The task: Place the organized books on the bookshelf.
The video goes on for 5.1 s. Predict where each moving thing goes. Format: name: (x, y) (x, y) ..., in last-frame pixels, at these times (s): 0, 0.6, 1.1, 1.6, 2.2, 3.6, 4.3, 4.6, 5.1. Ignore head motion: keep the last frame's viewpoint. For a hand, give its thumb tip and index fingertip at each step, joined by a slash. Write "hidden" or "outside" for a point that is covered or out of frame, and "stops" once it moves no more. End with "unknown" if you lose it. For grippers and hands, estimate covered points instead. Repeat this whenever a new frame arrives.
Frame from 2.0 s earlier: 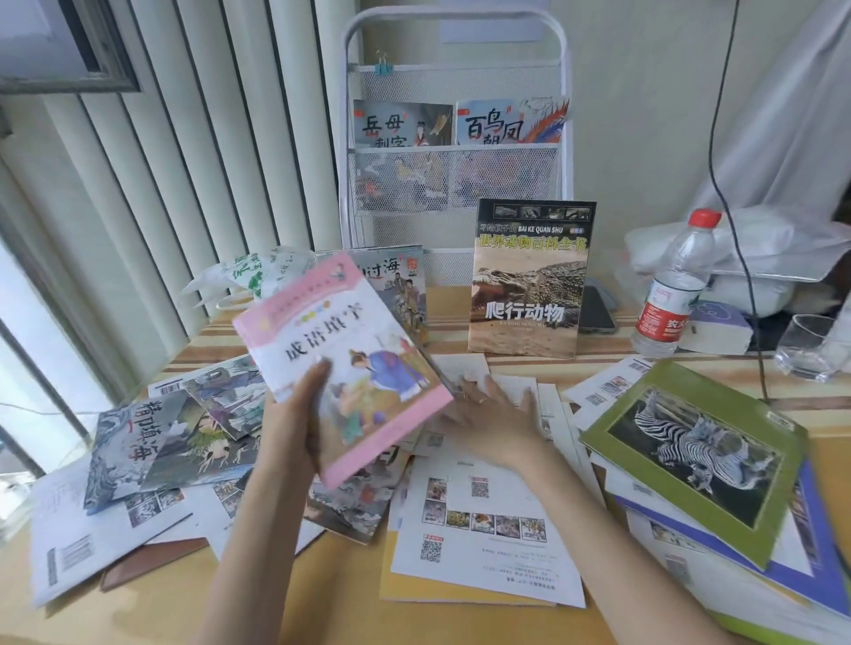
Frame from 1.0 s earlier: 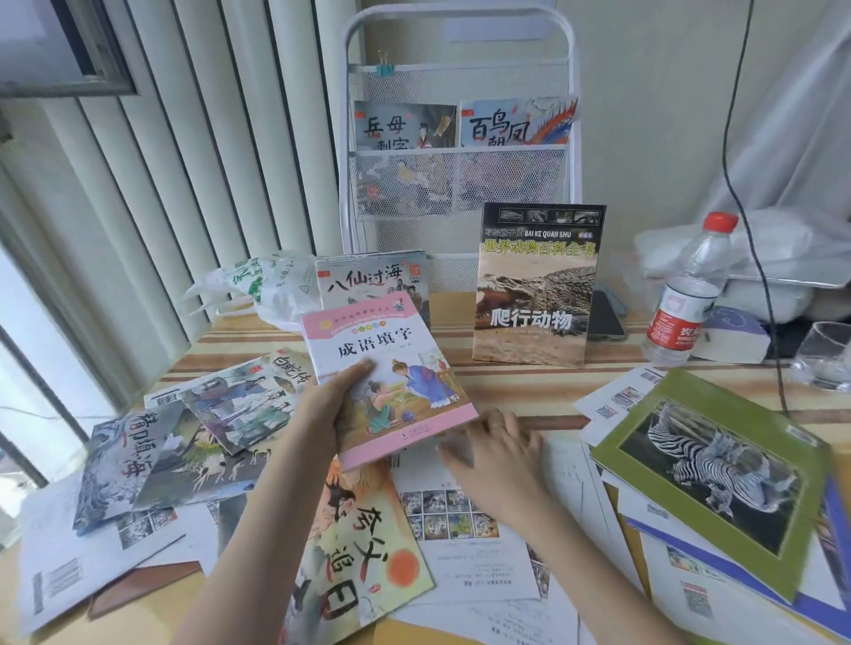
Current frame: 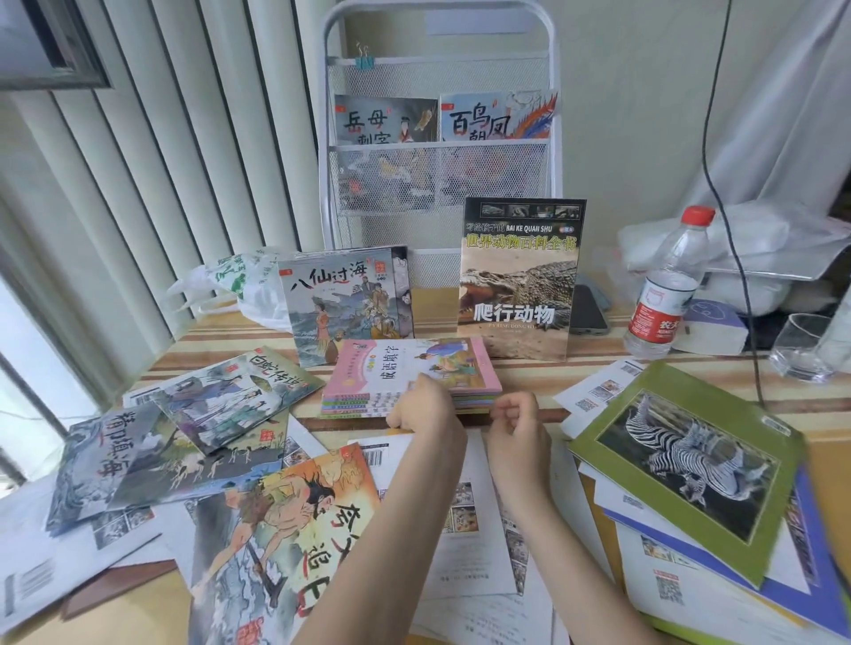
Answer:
picture book with giant and orange sun: (286, 545) (286, 545) (286, 545) (256, 575) (287, 558) (329, 610) (308, 640) (324, 642) (324, 644)
zodiac picture book with dragon cover: (465, 512) (465, 512) (417, 516) (414, 511) (423, 501) (376, 489) (355, 503) (368, 506) (370, 509)
bunch of picture books with boy in blue on cover (黄香温席): (521, 585) (521, 585) (521, 585) (521, 585) (521, 585) (521, 585) (498, 539) (508, 546) (509, 558)
left hand: (426, 385)/(429, 389) (456, 460)/(444, 426) (432, 533)/(404, 447) (315, 546)/(295, 441) (305, 452)/(252, 469) (329, 459)/(339, 440) (322, 480)/(337, 451) (335, 490)/(350, 473) (337, 486)/(351, 471)
right hand: (504, 421)/(494, 409) (500, 423)/(494, 406) (444, 506)/(463, 451) (461, 502)/(476, 458) (476, 492)/(482, 459) (470, 481)/(455, 499) (486, 472)/(526, 416) (460, 506)/(499, 429) (449, 499)/(484, 454)

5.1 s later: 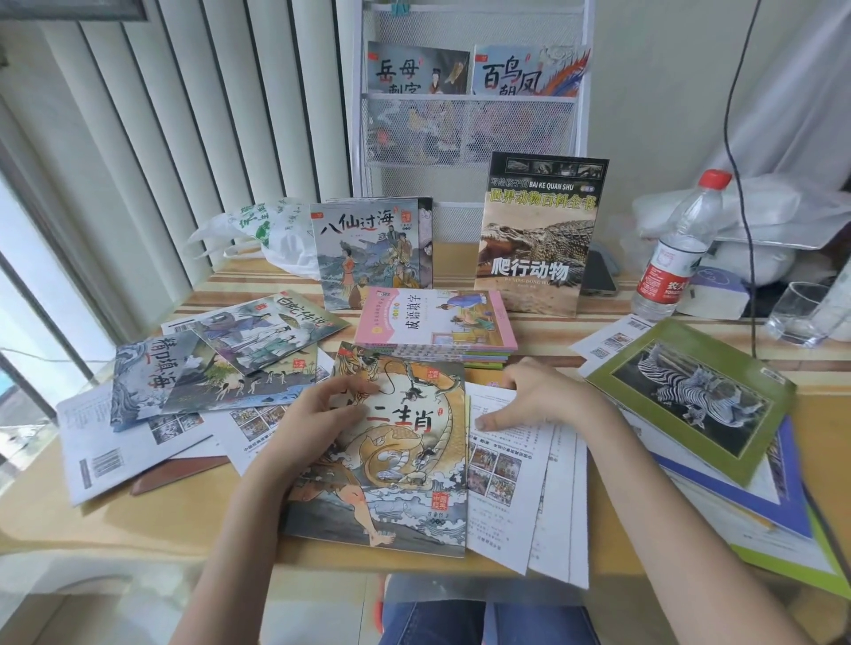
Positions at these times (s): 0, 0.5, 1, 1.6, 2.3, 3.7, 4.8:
picture book with giant and orange sun: (366, 516) (380, 507) (440, 480) (406, 504) hidden hidden hidden
zodiac picture book with dragon cover: (399, 423) (397, 406) (377, 428) (352, 455) hidden hidden hidden
bunch of picture books with boy in blue on cover (黄香温席): (519, 472) (530, 442) (433, 394) (458, 408) (476, 368) (479, 450) (474, 455)
animal book with camel front and green zebra back: (691, 392) (691, 392) (691, 392) (691, 392) (691, 392) (686, 389) (698, 295)
left hand: (368, 405)/(381, 392) (362, 397)/(376, 385) (336, 340)/(402, 370) (388, 360)/(361, 396) (408, 279)/(361, 226) (464, 405)/(432, 384) (655, 307)/(646, 262)
right hand: (468, 420)/(499, 388) (497, 389)/(521, 371) (461, 429)/(438, 415) (495, 387)/(531, 376) (545, 308)/(551, 296) (596, 390)/(639, 384) (741, 249)/(754, 219)

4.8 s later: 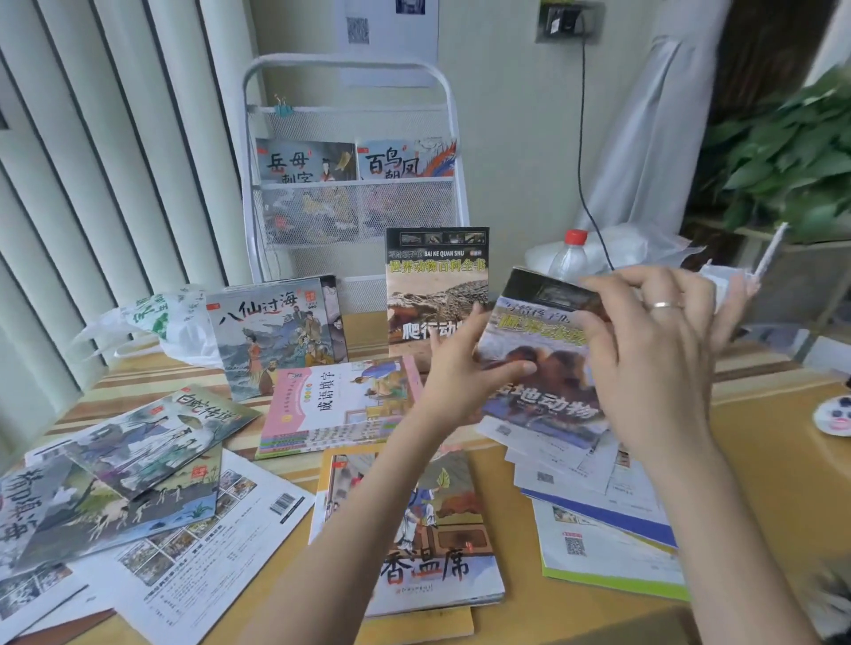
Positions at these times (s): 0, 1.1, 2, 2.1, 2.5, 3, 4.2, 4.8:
animal book with camel front and green zebra back: (548, 359) (436, 295) stops
bunch of picture books with boy in orange on cover (沉香救母): (572, 459) (572, 459) (536, 450) (529, 447) (515, 437) (597, 359) (421, 436) (428, 426)
left hand: (535, 361)/(522, 321) (407, 304)/(362, 284) (524, 432)/(503, 432) (512, 426)/(503, 428) (493, 391)/(493, 394) (484, 327)/(487, 361) (364, 412)/(391, 407) (372, 407)/(353, 358)
right hand: (582, 309)/(587, 283) (476, 304)/(491, 285) (621, 419)/(621, 398) (619, 441)/(610, 393) (600, 469)/(567, 405) (636, 367)/(666, 384) (442, 413)/(436, 409) (434, 413)/(411, 421)

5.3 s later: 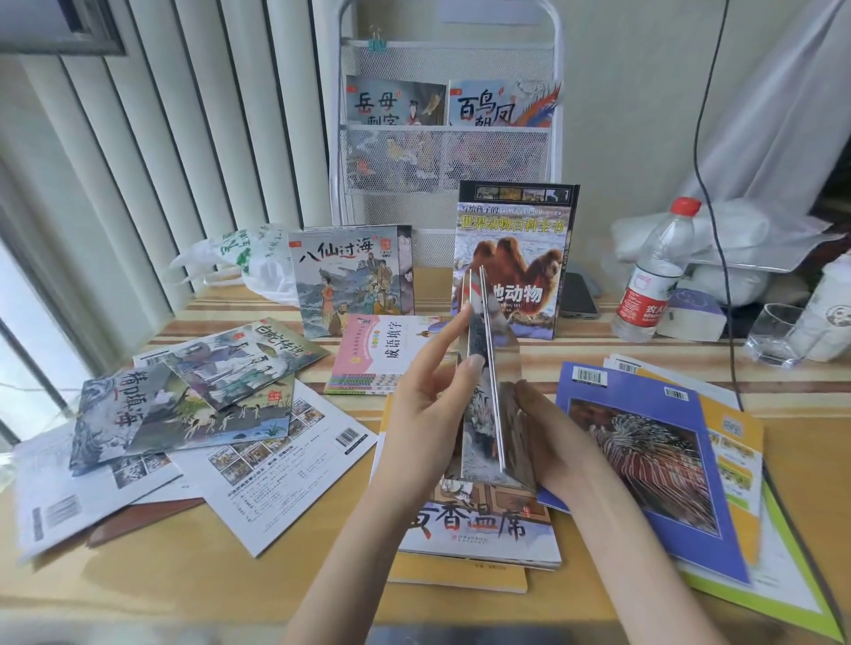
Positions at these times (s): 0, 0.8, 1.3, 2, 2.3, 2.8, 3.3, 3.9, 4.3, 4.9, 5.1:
stack of idiom books with pink cover: (395, 350) (395, 350) (395, 350) (395, 350) (395, 350) (395, 350) (395, 350) (395, 350) (411, 363) (418, 369) (418, 371)
bunch of picture books with boy in blue on cover (黄香温席): (476, 524) (476, 524) (468, 552) (458, 505) (456, 368) hidden hidden hidden hidden hidden hidden
bunch of picture books with boy in orange on cover (沉香救母): (489, 388) (474, 445) (468, 466) (471, 401) (458, 419) (367, 230) (362, 266) (353, 268) (356, 273) (365, 280) (367, 281)
left hand: (476, 354)/(475, 302) (423, 397)/(411, 371) (448, 448)/(406, 380) (410, 364)/(422, 353) (425, 411)/(412, 392) (324, 222)/(312, 211) (324, 258)/(301, 274) (316, 272)/(294, 279) (323, 267)/(301, 280) (327, 284)/(309, 285) (331, 286)/(314, 289)
right hand: (510, 379)/(480, 382) (503, 416)/(521, 400) (513, 441)/(523, 397) (540, 369)/(541, 330) (511, 396)/(501, 368) (402, 195)/(403, 192) (390, 236)/(411, 245) (388, 311)/(406, 326) (391, 317)/(409, 331) stops

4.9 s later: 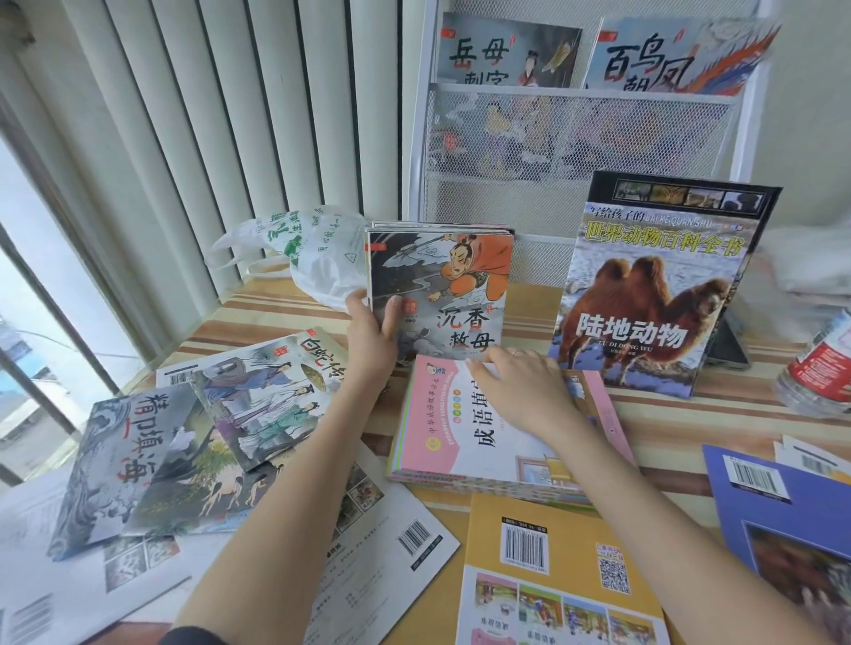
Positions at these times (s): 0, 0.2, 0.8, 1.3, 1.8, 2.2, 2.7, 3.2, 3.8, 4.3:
blue sea animal book: (787, 539) (787, 539) (787, 539) outside outside outside (657, 287) (679, 295) stops
left hand: (392, 297)/(369, 294) (397, 299)/(375, 299) (459, 389)/(445, 315) (788, 580)/(775, 527) (748, 572)/(802, 550) (733, 282)/(707, 291) (581, 293)/(546, 261) (793, 521)/(808, 477) (850, 628)/outside (671, 383)/(661, 373)
right hand: (470, 355)/(482, 364) (471, 356)/(484, 368) (578, 445)/(580, 428) outside outside outside (685, 329)/(718, 327) outside outside (848, 489)/outside

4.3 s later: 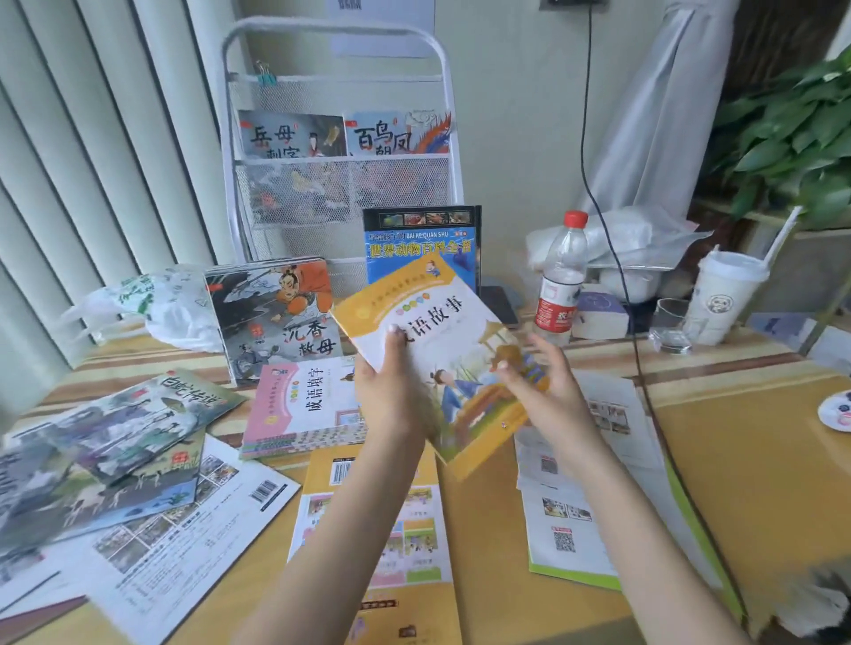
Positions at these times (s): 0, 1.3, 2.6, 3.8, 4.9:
stack of idiom books with pink cover: (312, 402) (340, 435) (338, 434) (327, 441) (327, 441)
yellow idiom story book: (441, 359) (330, 391) (325, 390) (327, 397) (327, 397)
bunch of picture books with musician on cover (高山流水): (598, 479) (598, 479) (598, 479) (581, 505) (575, 489)
left hand: (396, 329)/(394, 325) (236, 378)/(253, 408) (211, 391)/(261, 424) (518, 427)/(525, 426) (505, 421)/(521, 422)
right hand: (494, 364)/(527, 326) (394, 358)/(409, 344) (404, 357)/(409, 349) (588, 501)/(596, 495) (604, 452)/(601, 443)

